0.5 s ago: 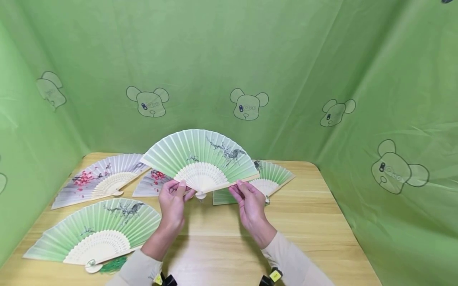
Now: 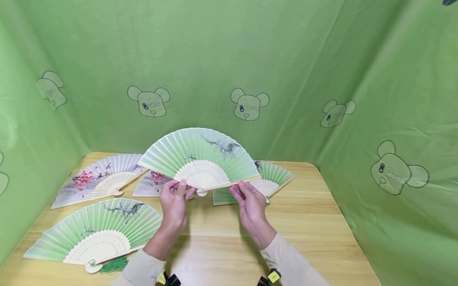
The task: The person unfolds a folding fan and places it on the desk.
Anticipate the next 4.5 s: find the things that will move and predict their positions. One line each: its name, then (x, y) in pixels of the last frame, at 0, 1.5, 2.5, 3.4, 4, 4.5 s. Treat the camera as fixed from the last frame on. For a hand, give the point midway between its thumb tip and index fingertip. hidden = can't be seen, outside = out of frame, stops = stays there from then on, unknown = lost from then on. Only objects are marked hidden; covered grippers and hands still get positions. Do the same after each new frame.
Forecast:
green folding fan: (200, 159) (200, 161) (206, 167) (219, 168) (225, 171) (224, 179)
left hand: (195, 179) (194, 181) (183, 176) (190, 180) (188, 187) (184, 196)
right hand: (250, 181) (252, 182) (262, 184) (281, 185) (291, 190) (293, 199)

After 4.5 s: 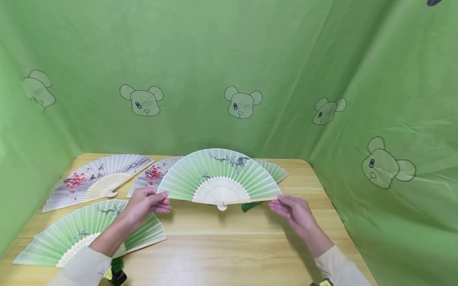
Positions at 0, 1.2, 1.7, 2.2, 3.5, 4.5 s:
green folding fan: (220, 177) (218, 217) (219, 228) (227, 234) (263, 230) (257, 235)
left hand: (180, 196) (167, 237) (170, 248) (176, 255) (217, 254) (210, 249)
right hand: (287, 196) (293, 239) (295, 246) (303, 250) (334, 243) (330, 248)

